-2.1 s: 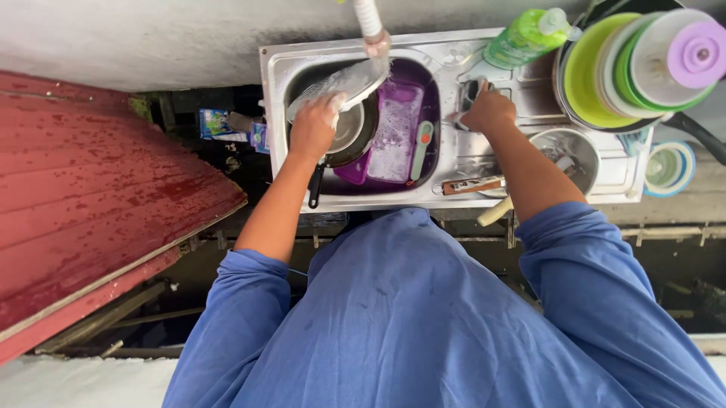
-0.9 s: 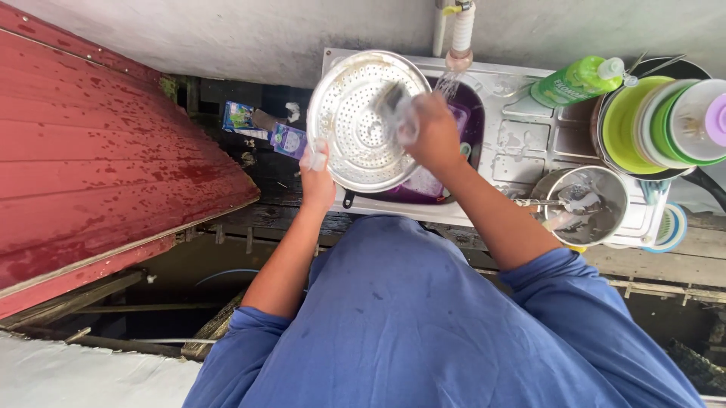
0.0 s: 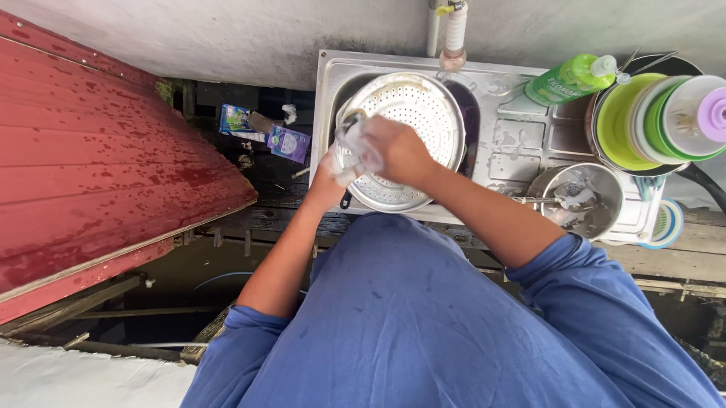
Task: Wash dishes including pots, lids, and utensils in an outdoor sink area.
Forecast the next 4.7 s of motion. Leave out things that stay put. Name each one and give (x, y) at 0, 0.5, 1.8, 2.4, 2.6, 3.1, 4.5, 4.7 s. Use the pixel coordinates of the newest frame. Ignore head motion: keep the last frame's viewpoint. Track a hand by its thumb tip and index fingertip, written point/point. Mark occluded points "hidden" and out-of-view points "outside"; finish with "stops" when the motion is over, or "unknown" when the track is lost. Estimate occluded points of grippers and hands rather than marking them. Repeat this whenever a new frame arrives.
perforated metal steamer plate: (402, 138) (399, 140) (352, 94) (368, 100) (390, 111) (392, 111) (374, 132) (371, 126)
soapy scouring sponge: (354, 136) (373, 120) (356, 154) (376, 153) (349, 171) (351, 112) (445, 126) (438, 126)
left hand: (365, 164)/(359, 138) (362, 164)/(355, 131) (290, 120)/(297, 103) (302, 122)/(325, 110) (322, 130)/(347, 126) (324, 131)/(344, 121) (319, 174)/(347, 159) (309, 158)/(293, 128)
right hand: (364, 157)/(364, 142) (380, 127)/(377, 101) (367, 173)/(362, 152) (388, 172)/(383, 154) (358, 186)/(353, 171) (363, 134)/(352, 100) (436, 102)/(411, 94) (425, 121)/(411, 93)

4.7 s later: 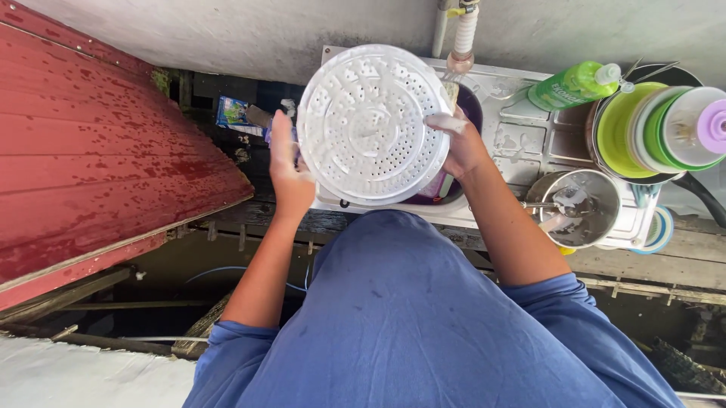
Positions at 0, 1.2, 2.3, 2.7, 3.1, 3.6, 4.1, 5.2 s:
perforated metal steamer plate: (374, 125) (381, 114) (367, 118) (370, 122) (365, 106) (356, 123) (373, 128) (317, 115)
soapy scouring sponge: (442, 127) (388, 128) (361, 161) (366, 127) (338, 150) (420, 111) (421, 125) (498, 115)
left hand: (311, 156)/(295, 125) (334, 158)/(336, 143) (301, 134)/(314, 124) (302, 131)/(320, 119) (298, 127)/(319, 116) (286, 130)/(308, 117) (312, 128)/(324, 119) (268, 132)/(273, 119)
right hand: (430, 122)/(415, 94) (399, 142)/(408, 124) (373, 177)/(365, 166) (377, 148)/(376, 128) (341, 169)/(341, 150) (406, 134)/(412, 111) (427, 146)/(438, 124) (509, 128)/(517, 115)

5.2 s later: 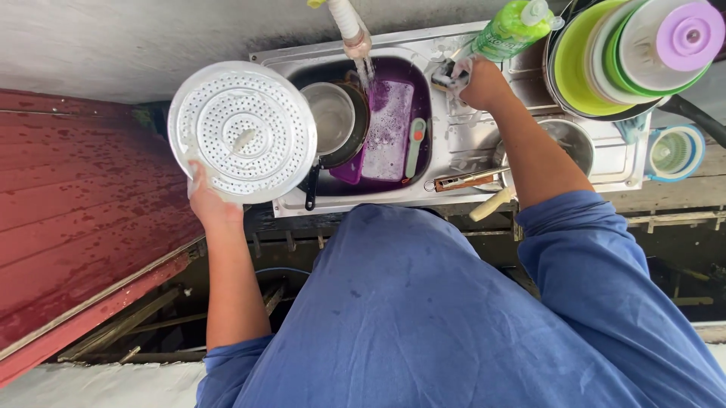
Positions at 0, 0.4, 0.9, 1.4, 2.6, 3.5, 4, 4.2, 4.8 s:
perforated metal steamer plate: (243, 133) (324, 130) (502, 156) (553, 187) (557, 186) (509, 148) (511, 145) (513, 151) (651, 198)
wooden-handled steel pot with utensils: (558, 153) (558, 153) (558, 153) hidden (512, 148) (483, 167) (501, 180) (499, 176) (485, 155)
left hand: (194, 162)/(201, 148) (264, 140)/(279, 128) (478, 136)/(484, 123) (527, 165)/(523, 162) (483, 215)/(487, 218) (461, 200)/(454, 202) (478, 227)/(479, 214) (452, 196)/(453, 195) (517, 200)/(519, 212)
right hand: (451, 91)/(456, 75) (487, 104)/(490, 93) (580, 186)/(576, 169) (615, 225)/(613, 216) (608, 227)/(621, 207) (562, 179)/(576, 161) (576, 152)/(578, 136) (587, 152)/(581, 135) (647, 264)/(655, 271)

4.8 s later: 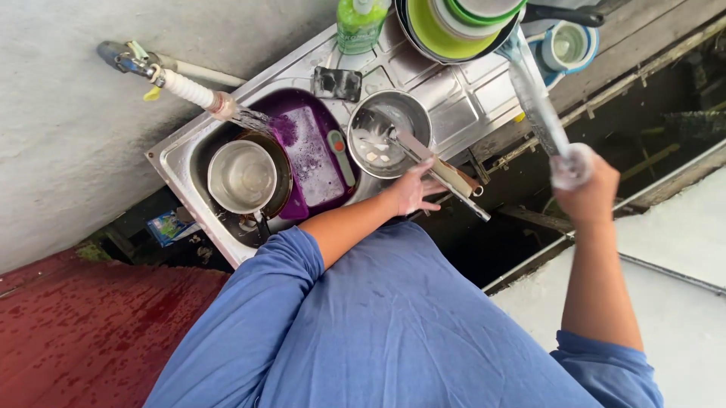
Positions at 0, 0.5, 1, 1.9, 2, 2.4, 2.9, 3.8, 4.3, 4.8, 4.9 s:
perforated metal steamer plate: (533, 96) (468, 132) (447, 124) (384, 128) stops
soapy scouring sponge: (337, 84) (337, 84) (337, 84) (337, 84) (337, 84) (337, 84) (337, 84) (337, 84) (307, 65) (287, 71) (273, 80)
wooden-handled steel pot with utensils: (389, 134) (370, 123) (350, 120) (417, 109) (418, 109) (412, 108) (393, 93) stops
small black-handled steel saucepan: (242, 177) (242, 177) (242, 177) (242, 177) (242, 177) (242, 177) (235, 179) (234, 174) (233, 178) (204, 188) (204, 190)
left hand: (430, 159)/(443, 166) (384, 160)/(403, 161) (354, 160)/(359, 157) (428, 147)/(442, 148) (429, 146)/(447, 149) (395, 169)/(401, 174) (258, 216)/(227, 207) (234, 228)/(216, 211) (227, 239)/(215, 216) (217, 247)/(217, 234) (221, 245)/(219, 235)
right hand: (554, 156)/(564, 159) (489, 181)/(483, 174) (466, 177)/(454, 169) (483, 157)/(472, 145) (484, 153)/(474, 142) (501, 126)/(485, 128) (510, 123)/(491, 126) (368, 140)/(365, 135) (304, 90)/(293, 66) (283, 94)/(275, 62) (272, 106)/(265, 69)

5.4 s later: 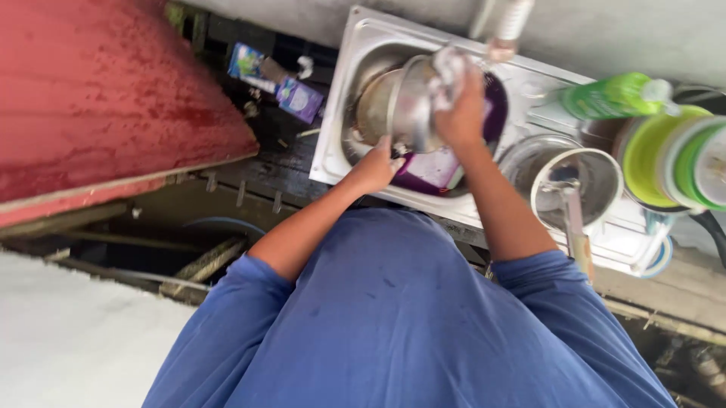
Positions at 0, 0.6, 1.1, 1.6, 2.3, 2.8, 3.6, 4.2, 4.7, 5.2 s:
soapy scouring sponge: (446, 77) (424, 104) (419, 71) (453, 74) (412, 85) (398, 99) (416, 100) (402, 126) (404, 120) (404, 128)
small black-handled steel saucepan: (420, 104) (421, 83) (426, 103) (424, 82) (421, 103) (406, 100) (399, 73) (426, 103) (419, 70) (408, 80)
left hand: (403, 158)/(391, 135) (397, 148)/(374, 126) (403, 169)/(389, 147) (398, 163)/(379, 139) (386, 176)/(378, 143) (367, 175)/(363, 141) (364, 135)/(368, 112) (395, 156)/(398, 142) (383, 122)/(383, 125) (381, 129)/(371, 144)
right hand: (431, 91)/(447, 62) (394, 118)/(413, 89) (383, 100)/(387, 82) (414, 104)/(433, 85) (380, 113)/(375, 76) (370, 125)/(370, 104) (404, 98)/(425, 81) (402, 141)/(414, 127) (403, 143)/(405, 131) (435, 123)/(441, 97)

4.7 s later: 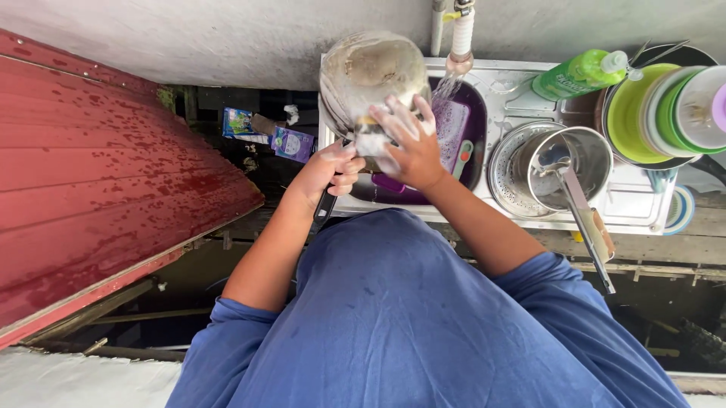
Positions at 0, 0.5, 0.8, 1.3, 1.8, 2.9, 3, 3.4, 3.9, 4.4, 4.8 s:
soapy scouring sponge: (374, 136) (374, 145) (433, 84) (376, 148) (403, 106) (455, 122) (452, 115) (419, 125) (414, 103) (387, 96) (398, 94)
small black-handled steel saucepan: (374, 86) (366, 98) (366, 95) (374, 105) (393, 134) (371, 117) (376, 117) (361, 98) (382, 117) (386, 116) (402, 120)
left hand: (353, 146)/(354, 148) (353, 153)/(349, 169) (356, 165)/(352, 173) (364, 180)/(366, 171) (371, 186)/(359, 157) (332, 165)/(314, 122) (335, 164)/(306, 119) (352, 163)/(350, 154) (375, 169)/(363, 167) (371, 162)/(362, 187) (376, 161)/(370, 190)
right hand: (378, 159)/(375, 148) (399, 134)/(396, 109) (433, 91)/(430, 86) (391, 157)/(392, 138) (397, 127)/(408, 104) (468, 109)/(449, 101) (453, 114)/(445, 103) (407, 141)/(411, 119) (407, 126)/(400, 109) (387, 111)/(394, 82) (396, 107)/(406, 96)

